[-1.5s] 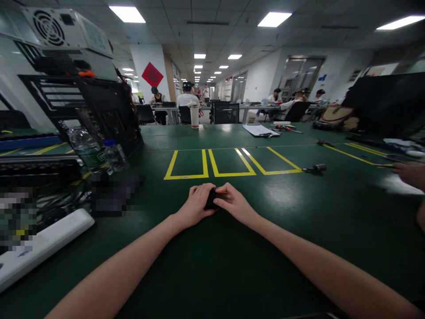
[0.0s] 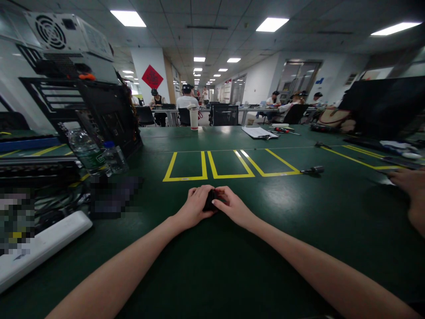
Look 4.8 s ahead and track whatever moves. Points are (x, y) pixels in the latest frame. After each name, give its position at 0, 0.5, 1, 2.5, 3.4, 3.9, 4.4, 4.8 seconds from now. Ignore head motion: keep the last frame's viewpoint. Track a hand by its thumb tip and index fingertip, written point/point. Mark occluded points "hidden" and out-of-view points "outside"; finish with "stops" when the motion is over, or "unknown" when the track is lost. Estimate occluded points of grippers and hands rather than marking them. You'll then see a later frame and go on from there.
black computer mouse: (211, 200) (210, 201) (209, 201) (210, 201) (206, 196) (189, 217) (52, 287) (112, 247)
left hand: (215, 210)/(218, 192) (215, 211)/(218, 192) (213, 211)/(217, 192) (215, 210)/(217, 192) (214, 206)/(211, 190) (195, 231)/(197, 209) (61, 300)/(79, 254) (124, 259)/(128, 228)
right hand: (216, 202)/(213, 193) (216, 201)/(215, 196) (216, 208)/(215, 196) (216, 201)/(215, 195) (221, 202)/(220, 189) (204, 227)/(201, 204) (65, 280)/(73, 269) (118, 246)/(121, 236)

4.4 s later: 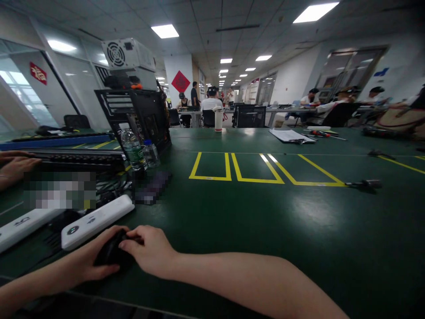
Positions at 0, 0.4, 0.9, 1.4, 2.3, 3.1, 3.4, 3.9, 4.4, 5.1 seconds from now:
black computer mouse: (112, 249) (151, 228) (233, 198) stops
left hand: (115, 260)/(127, 229) (160, 240)/(163, 215) (239, 211)/(241, 189) (238, 214)/(240, 187) (237, 208)/(238, 188) (236, 210)/(238, 189) unknown
right hand: (122, 245)/(125, 239) (156, 227)/(158, 221) (238, 202)/(237, 194) (238, 206)/(235, 194) (237, 201)/(234, 193) stops

